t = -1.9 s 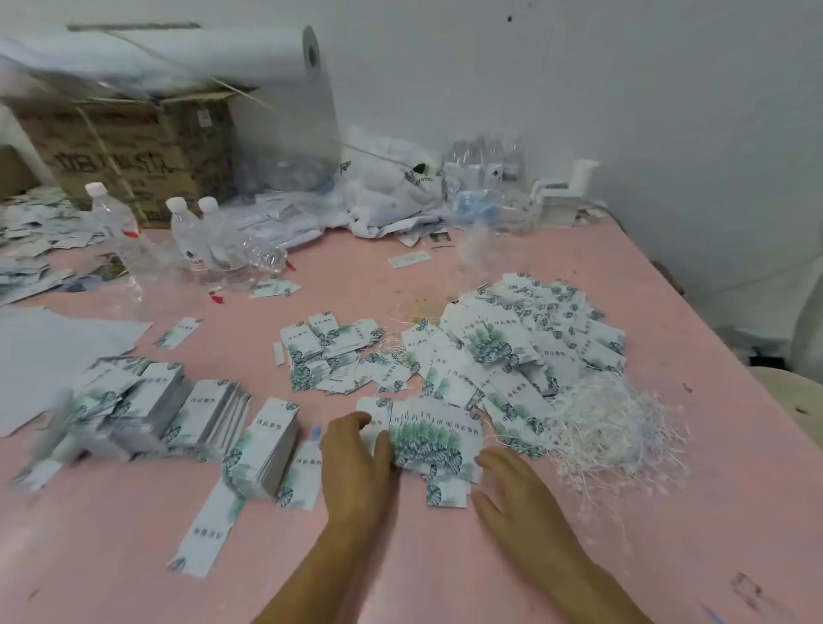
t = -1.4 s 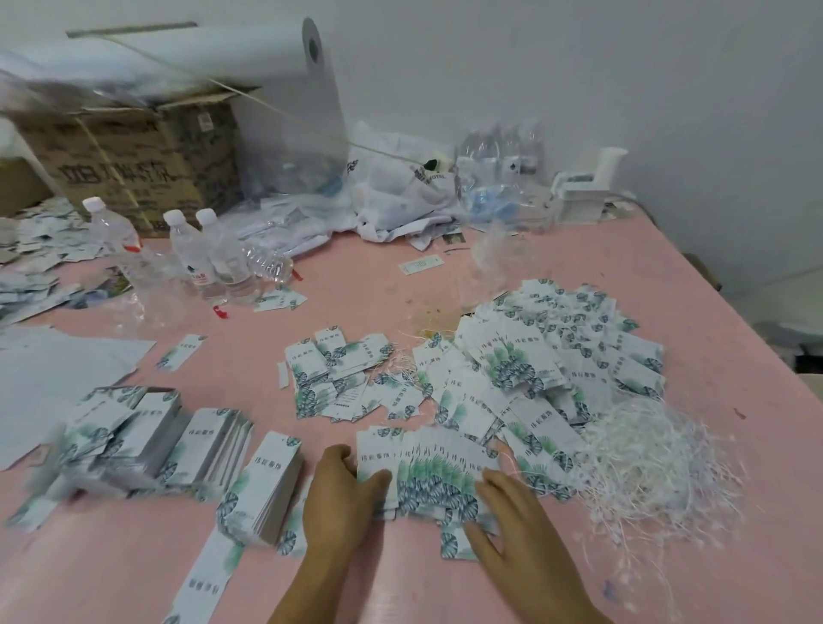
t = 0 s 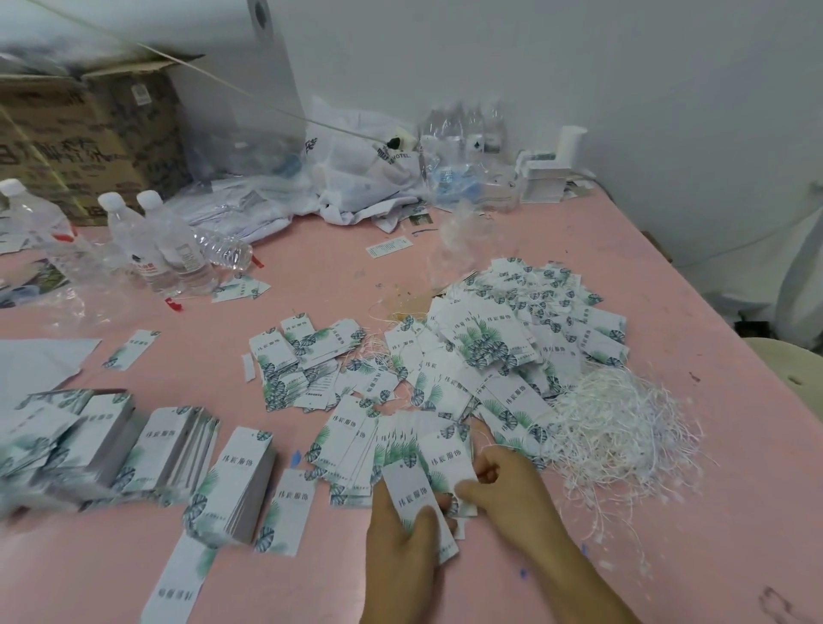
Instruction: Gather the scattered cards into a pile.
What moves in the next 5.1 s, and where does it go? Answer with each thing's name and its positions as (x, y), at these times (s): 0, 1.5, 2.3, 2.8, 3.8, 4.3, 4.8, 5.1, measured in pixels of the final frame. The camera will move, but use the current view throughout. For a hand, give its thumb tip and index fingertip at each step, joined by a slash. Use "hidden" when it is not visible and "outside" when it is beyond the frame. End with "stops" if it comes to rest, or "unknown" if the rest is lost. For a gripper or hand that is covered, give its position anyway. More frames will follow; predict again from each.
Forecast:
white leaf-print tag card: (418, 508) (430, 526) (443, 529) (461, 555) (428, 537) (428, 540) (439, 546) (428, 538)
white leaf-print tag card: (447, 466) (459, 544) (452, 546) (473, 579) (444, 548) (442, 561) (448, 558) (457, 551)
thin white string: hidden hidden (562, 479) (500, 569) (474, 554) (463, 543) (490, 522) (490, 516)
left hand: (429, 518)/(421, 468) (465, 525)/(462, 511) (462, 527)/(470, 508) (510, 563)/(499, 526) (466, 536)/(459, 514) (473, 547)/(464, 513) (453, 538)/(462, 511) (465, 535)/(460, 510)
right hand: (457, 490)/(477, 483) (481, 546)/(488, 569) (570, 469)/(568, 487) (505, 576)/(496, 577) (476, 561)/(470, 517) (462, 551)/(449, 529) (490, 521)/(486, 524) (469, 519)/(469, 515)

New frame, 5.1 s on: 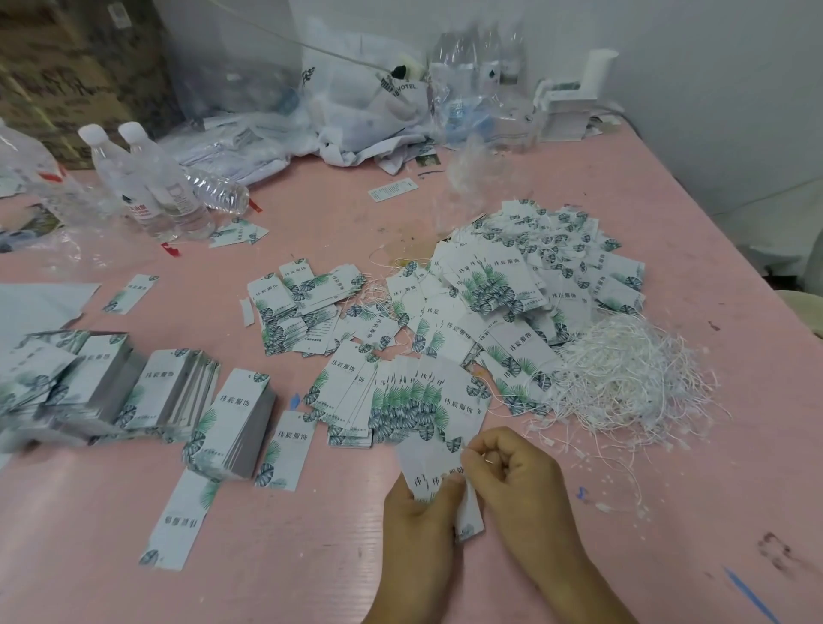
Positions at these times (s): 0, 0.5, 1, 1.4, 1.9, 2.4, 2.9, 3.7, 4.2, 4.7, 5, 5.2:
white leaf-print tag card: (424, 476) (424, 477) (419, 471) (425, 472) (428, 474) (402, 462) (413, 463) (441, 478) (439, 474) (438, 480) (445, 492) (448, 488)
white leaf-print tag card: (453, 489) (449, 484) (454, 509) (463, 515) (477, 528) (471, 492) (475, 515) (472, 486) (468, 483) (471, 489) (477, 496) (483, 499)
thin white string: (486, 457) (484, 465) (490, 471) (488, 472) (476, 473) (512, 448) (467, 460) (482, 437) (486, 436) (491, 452) stops
left hand: (461, 474)/(457, 451) (476, 483)/(476, 464) (449, 475)/(468, 474) (451, 495)/(466, 475) (469, 476)/(461, 474) (445, 456)/(441, 454) (447, 459)/(446, 454) (442, 458)/(447, 427) (433, 446)/(447, 431) (433, 448)/(455, 440) (440, 464)/(464, 451) (446, 441)/(465, 441)
right hand: (464, 459)/(466, 455) (459, 462)/(459, 464) (465, 472)/(466, 478) (470, 476)/(468, 477) (466, 482)/(468, 484) (530, 447)/(514, 440) (446, 462)/(445, 467) (448, 427)/(447, 437) (451, 432)/(452, 444) (450, 446)/(451, 452) (453, 447)/(452, 453) (456, 444)/(457, 460)

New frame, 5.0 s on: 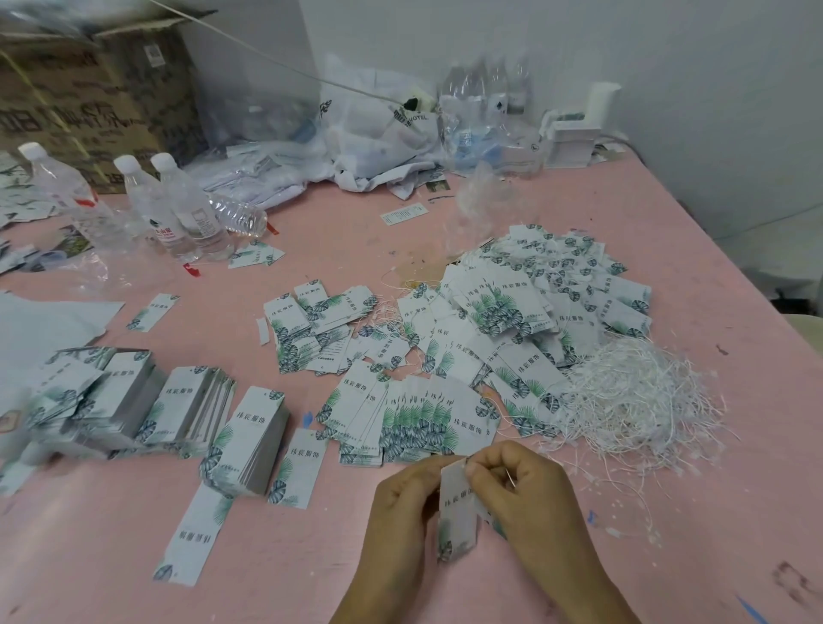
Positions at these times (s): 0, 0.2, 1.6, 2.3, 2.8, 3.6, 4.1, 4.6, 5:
white leaf-print tag card: (457, 511) (460, 507) (441, 478) (478, 516) (478, 508) (489, 512) (487, 522) (494, 540) (518, 497)
white leaf-print tag card: (489, 516) (495, 519) (470, 472) (494, 516) (498, 502) (498, 510) (495, 522) (507, 535) (527, 501)
thin white string: (504, 473) (502, 471) (474, 458) (497, 483) (494, 473) (497, 470) (501, 480) (509, 485) (452, 451)
left hand: (452, 483)/(475, 471) (458, 460)/(476, 461) (379, 416)/(395, 434) (487, 478)/(493, 456) (485, 471)/(495, 472) (484, 469)/(495, 481) (494, 484)/(503, 495) (514, 474)/(509, 474) (434, 448)/(434, 448)
right hand: (464, 466)/(464, 472) (468, 464)/(468, 479) (536, 478)/(508, 460) (514, 469)/(501, 455) (501, 475)/(496, 453) (499, 478)/(493, 465) (498, 489)/(504, 476) (475, 539)/(466, 501) (511, 500)/(495, 477)

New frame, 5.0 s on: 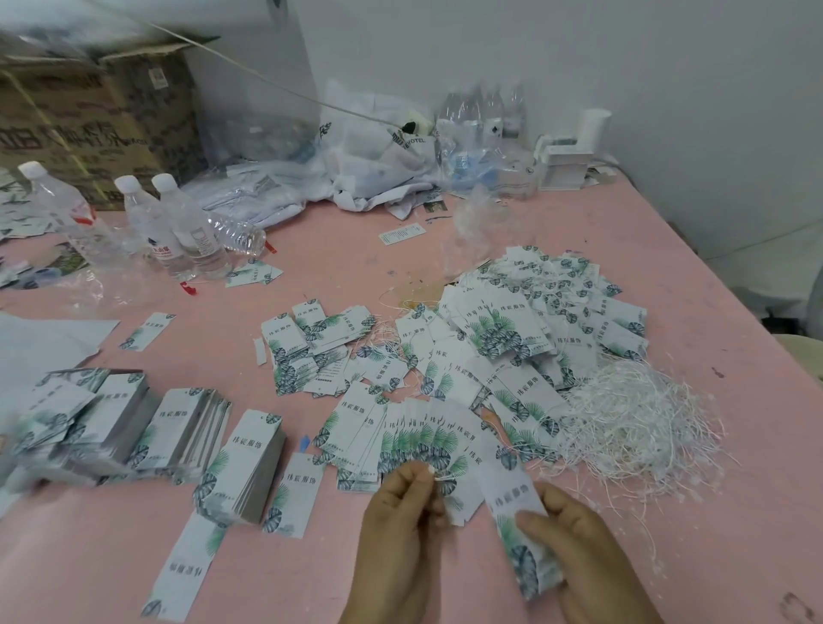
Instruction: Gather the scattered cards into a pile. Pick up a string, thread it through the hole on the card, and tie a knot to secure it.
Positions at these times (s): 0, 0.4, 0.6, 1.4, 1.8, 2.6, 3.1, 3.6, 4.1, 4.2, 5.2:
white leaf-print tag card: (519, 525) (510, 315) (507, 321) stops
white leaf-print tag card: (529, 529) (515, 317) stops
white leaf-print tag card: (345, 414) (345, 414) (345, 414) (340, 390) (404, 508) (447, 520) (452, 528) (449, 528) (479, 556) (481, 560) (461, 551)
white leaf-print tag card: (473, 479) (473, 479) (473, 479) (473, 479) (479, 479) (470, 513) (476, 524) (455, 526) hidden hidden hidden
thin white string: hidden hidden hidden hidden hidden hidden (545, 487) (558, 464) (488, 484) (488, 492) (504, 484)
left hand: (434, 474)/(434, 474) (410, 455)/(414, 446) (350, 423)/(343, 402) (340, 405)/(346, 407) (403, 500)/(416, 479) (434, 490)/(458, 478) (443, 498)/(450, 476) (464, 507)/(440, 455) (487, 476)/(503, 492) (494, 472)/(511, 491) (461, 471)/(465, 480)
right hand: (513, 529)/(496, 504) (515, 307)/(517, 298) (504, 363)/(502, 339) (448, 519)/(479, 457) (498, 503)/(480, 480) (368, 563)/(349, 531) (558, 494)/(554, 496) (564, 457)/(552, 449) (489, 489)/(486, 481) (488, 499)/(484, 495) (584, 468)/(591, 476)

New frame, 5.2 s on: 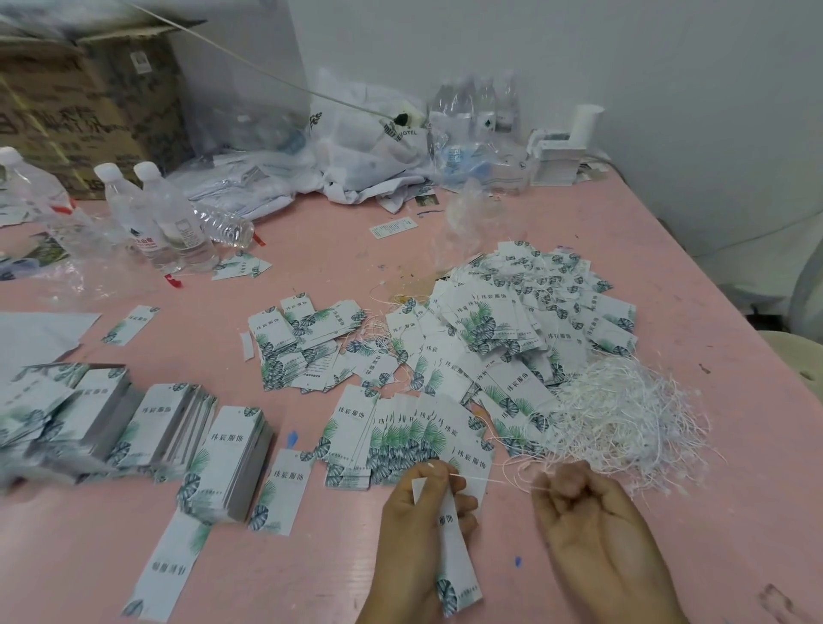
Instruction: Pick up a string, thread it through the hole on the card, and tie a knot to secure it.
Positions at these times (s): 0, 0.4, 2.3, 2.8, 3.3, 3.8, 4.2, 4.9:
white leaf-print tag card: (449, 551) (459, 564) (483, 541) (480, 557) (473, 572) (465, 588) (484, 601) (489, 611)
white leaf-print tag card: hidden hidden hidden hidden (433, 532) (419, 513) (434, 524) (443, 524)
thin white string: (492, 481) (473, 487) (506, 485) (491, 489) (493, 509) (465, 507) (468, 502) (482, 506)
left hand: (450, 468)/(454, 477) (474, 488)/(488, 492) unknown
right hand: (573, 465)/(579, 473) (464, 498)/(447, 475) (471, 484)/(481, 474) (471, 502)/(484, 496) (466, 522)/(475, 508) (492, 490)/(486, 483) (464, 503)/(466, 505) (460, 503)/(463, 511)

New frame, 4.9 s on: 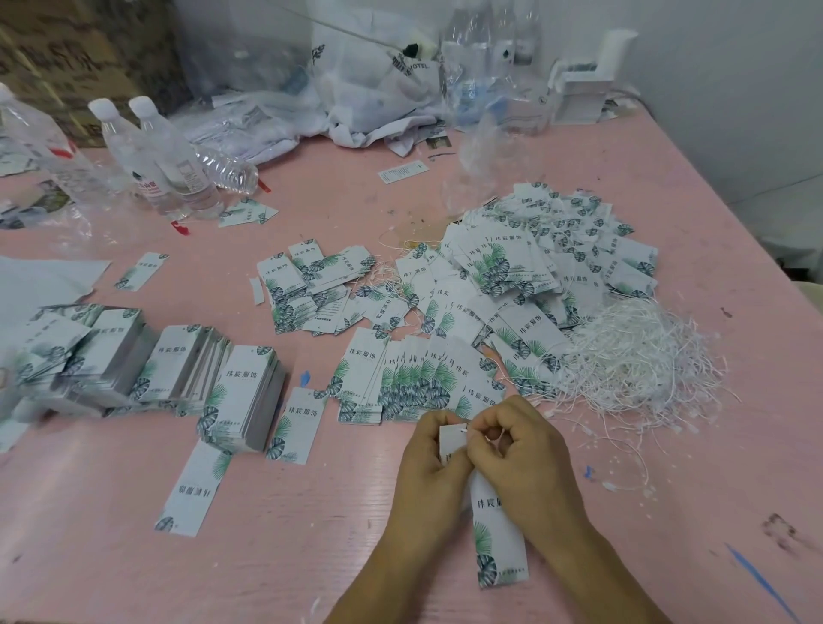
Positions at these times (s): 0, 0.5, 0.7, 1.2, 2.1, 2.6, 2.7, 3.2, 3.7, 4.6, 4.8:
white leaf-print tag card: (498, 530) (503, 530) (501, 524) (512, 531) (495, 440) (496, 458) (495, 455) (493, 453) (486, 465) (494, 467) (494, 466)
white leaf-print tag card: (454, 453) (459, 450) (461, 459) (476, 475) (455, 432) (479, 455) (476, 454) (479, 453) (475, 460) (485, 463) (483, 464)
thin white string: (492, 437) (490, 436) (494, 431) (482, 427) (491, 413) (494, 402) (493, 402) (494, 408) (489, 413) stops
left hand: (481, 451)/(473, 431) (479, 451)/(485, 426) (461, 446)/(483, 427) (488, 436)/(481, 432) (409, 381)/(420, 394) (480, 400)/(477, 378) (485, 409)/(480, 391) (484, 413)/(491, 413) (485, 416)/(498, 419) (491, 419)/(499, 433) (496, 420)/(500, 425)
right hand: (470, 436)/(474, 441) (476, 438)/(479, 445) (479, 431)/(480, 435) (473, 434)/(477, 429) (545, 398)/(534, 376) (506, 402)/(511, 381) (516, 407)/(502, 386) (497, 410)/(497, 400) (496, 419)/(490, 408) stops

